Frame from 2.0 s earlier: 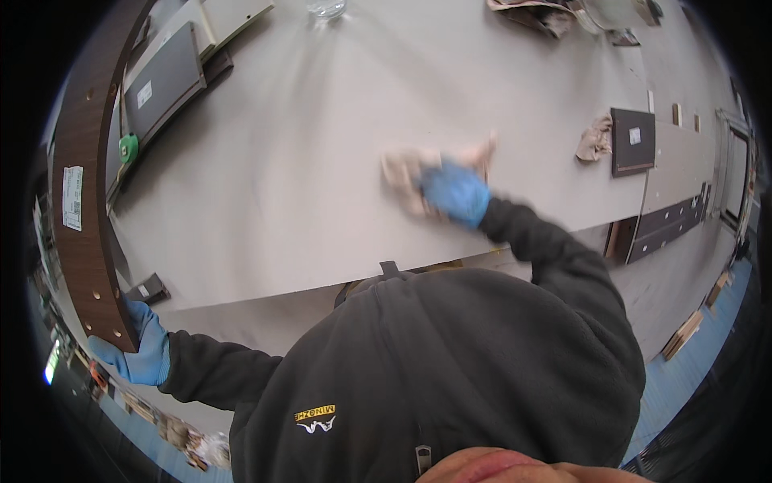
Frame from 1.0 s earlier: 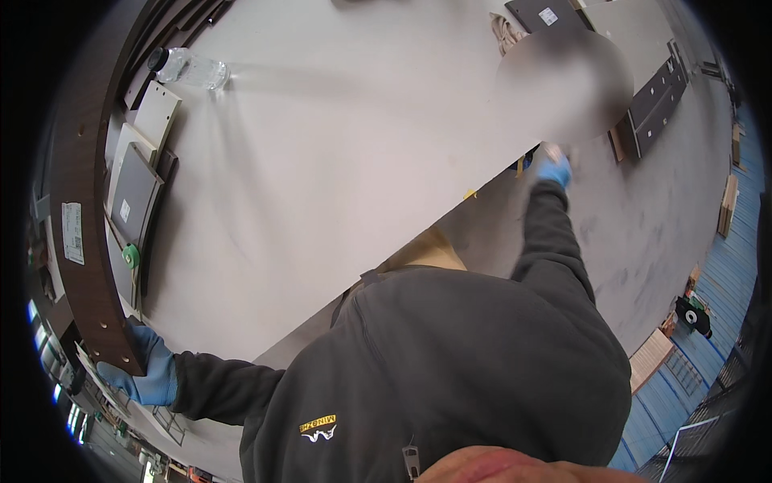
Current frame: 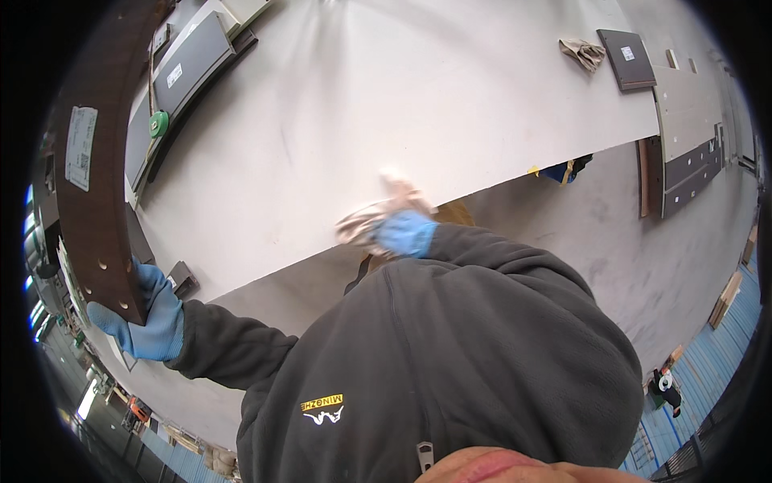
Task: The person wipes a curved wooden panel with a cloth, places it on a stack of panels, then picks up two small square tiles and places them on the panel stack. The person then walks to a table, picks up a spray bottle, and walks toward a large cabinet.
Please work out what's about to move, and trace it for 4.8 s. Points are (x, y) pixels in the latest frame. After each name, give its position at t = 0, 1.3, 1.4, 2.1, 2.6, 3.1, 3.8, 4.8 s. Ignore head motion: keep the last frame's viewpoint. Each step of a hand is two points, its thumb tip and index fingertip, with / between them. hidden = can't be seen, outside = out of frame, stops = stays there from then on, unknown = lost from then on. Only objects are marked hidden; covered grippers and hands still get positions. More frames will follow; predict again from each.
long brown wooden panel: (96, 121) (498, 35) (526, 101) (396, 150) (513, 210) (636, 291) (669, 262) (695, 281)
beige wiping cloth: (384, 217) outside outside outside outside outside hidden hidden
left hand: (96, 313)/(98, 274) (217, 440)/(165, 370) (395, 454)/(337, 420) (270, 300)/(258, 262) (257, 237)/(319, 194) (509, 267)/(506, 172) (660, 183)/(651, 182) (701, 246)/(696, 249)
right hand: (390, 243)/(380, 237) (625, 6)/outside (625, 15)/outside (527, 74)/(507, 58) (654, 226)/(657, 192) (695, 294)/(699, 260) (683, 300)/(684, 279) (691, 311)/(691, 305)

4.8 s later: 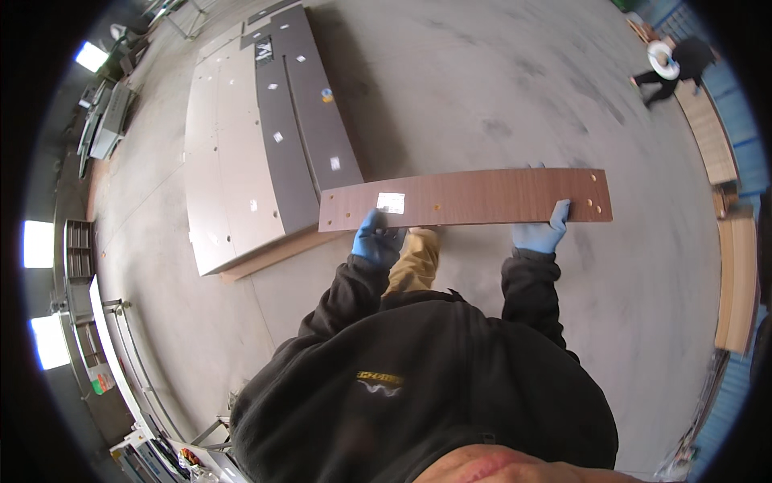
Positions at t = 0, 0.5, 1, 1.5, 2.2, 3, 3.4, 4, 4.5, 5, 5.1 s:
long brown wooden panel: (470, 197) (410, 20) outside outside outside outside outside outside outside stops
left hand: (366, 209)/(385, 206) (360, 9)/(363, 8) outside outside outside outside outside outside stops
right hand: (565, 200)/(551, 178) (536, 45)/(532, 49) outside outside outside outside outside outside outside stops

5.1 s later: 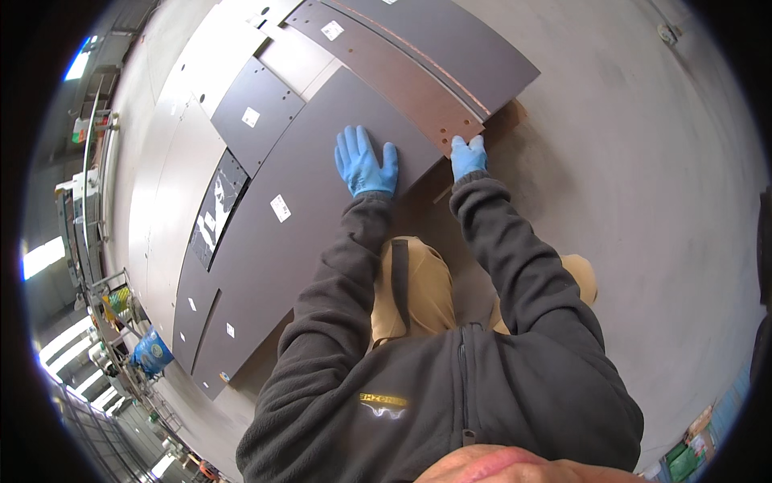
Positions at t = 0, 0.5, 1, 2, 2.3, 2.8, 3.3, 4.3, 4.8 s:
left hand: (389, 147)/(359, 128) (387, 148)/(357, 130) (384, 149)/(354, 131) (374, 122)/(345, 102) (393, 97)/(358, 72) (396, 98)/(365, 71) stops
right hand: (456, 139)/(466, 133) (451, 136)/(465, 128) (446, 136)/(455, 137) (444, 133)/(472, 128) (444, 133)/(461, 125) (447, 134)/(465, 127) (449, 132)/(459, 133) (442, 139)/(452, 152) (438, 140)/(450, 150)

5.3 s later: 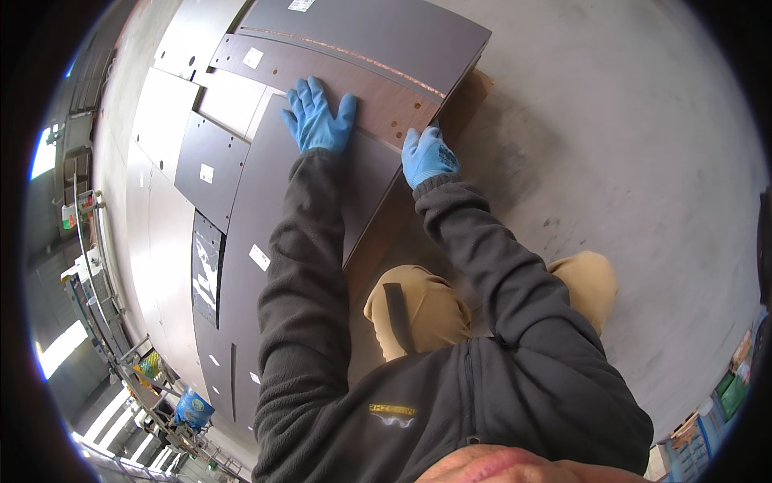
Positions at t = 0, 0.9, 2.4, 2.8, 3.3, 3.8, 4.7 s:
long brown wooden panel: (328, 82) (290, 69) stops
right hand: (409, 131)/(427, 136) (463, 264)/(463, 245) (492, 437)/(514, 409) outside/(359, 473) (290, 465)/(294, 455) outside/(278, 477) (245, 472)/(247, 467)

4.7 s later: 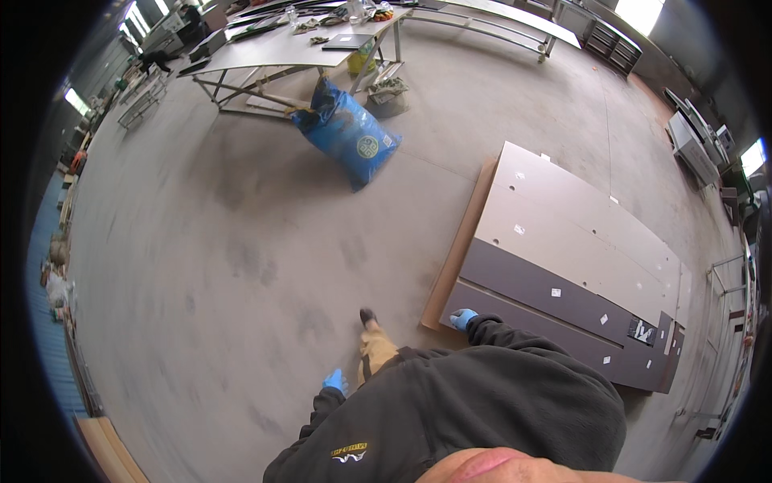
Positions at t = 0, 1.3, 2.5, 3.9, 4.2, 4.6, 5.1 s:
beige wiping cloth: (306, 25) (306, 25) (306, 25) (371, 21) (393, 15) (430, 6) (439, 8)
left hand: (341, 366)/(344, 369) (392, 81)/(392, 86) (320, 28)/(307, 32) (357, 1)/outside outside (409, 2)/outside (415, 9)/(412, 2)
right hand: (448, 317)/(451, 316) (447, 85)/(450, 89) (418, 41)/(417, 45) outside outside outside outside

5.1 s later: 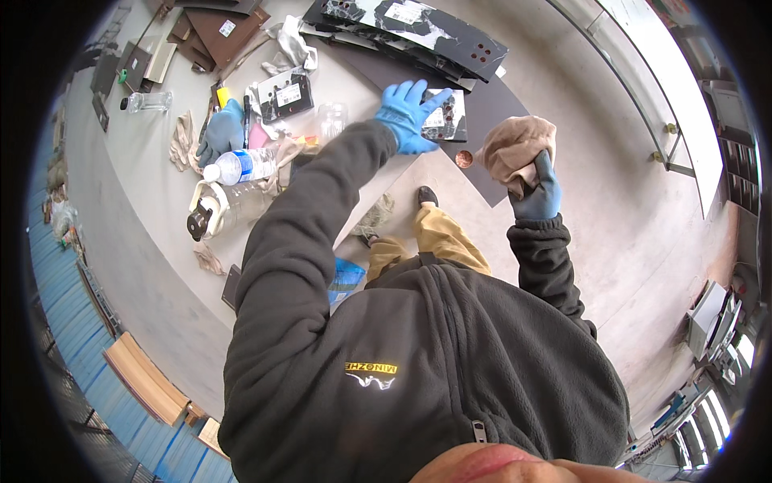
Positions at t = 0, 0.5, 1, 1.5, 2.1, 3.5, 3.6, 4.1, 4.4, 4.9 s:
beige wiping cloth: (519, 150) (425, 116) (422, 142) (379, 220) (330, 195) (398, 155) (416, 156) (425, 165) (422, 151) (449, 139)
small black marbled square tile: (443, 116) (426, 190) (384, 240) (395, 225) (409, 204) (260, 303) (268, 292) (257, 306) (257, 306) hidden
left hand: (434, 145)/(445, 89) (404, 160)/(442, 147) (339, 242)/(386, 209) (361, 294)/(350, 260) (301, 230)/(305, 213) (238, 327)/(249, 279) (248, 309)/(261, 289) (235, 309)/(234, 313) (287, 179)/(247, 147) (306, 119)/(293, 70)
right hand: (546, 153)/(528, 142) (428, 153)/(407, 122) (416, 196)/(409, 180) (364, 318)/(358, 301) (319, 324)/(291, 304) (374, 196)/(368, 182) (396, 179)/(395, 172) (410, 178)/(409, 177) (415, 153)/(414, 158) (458, 125)/(451, 133)

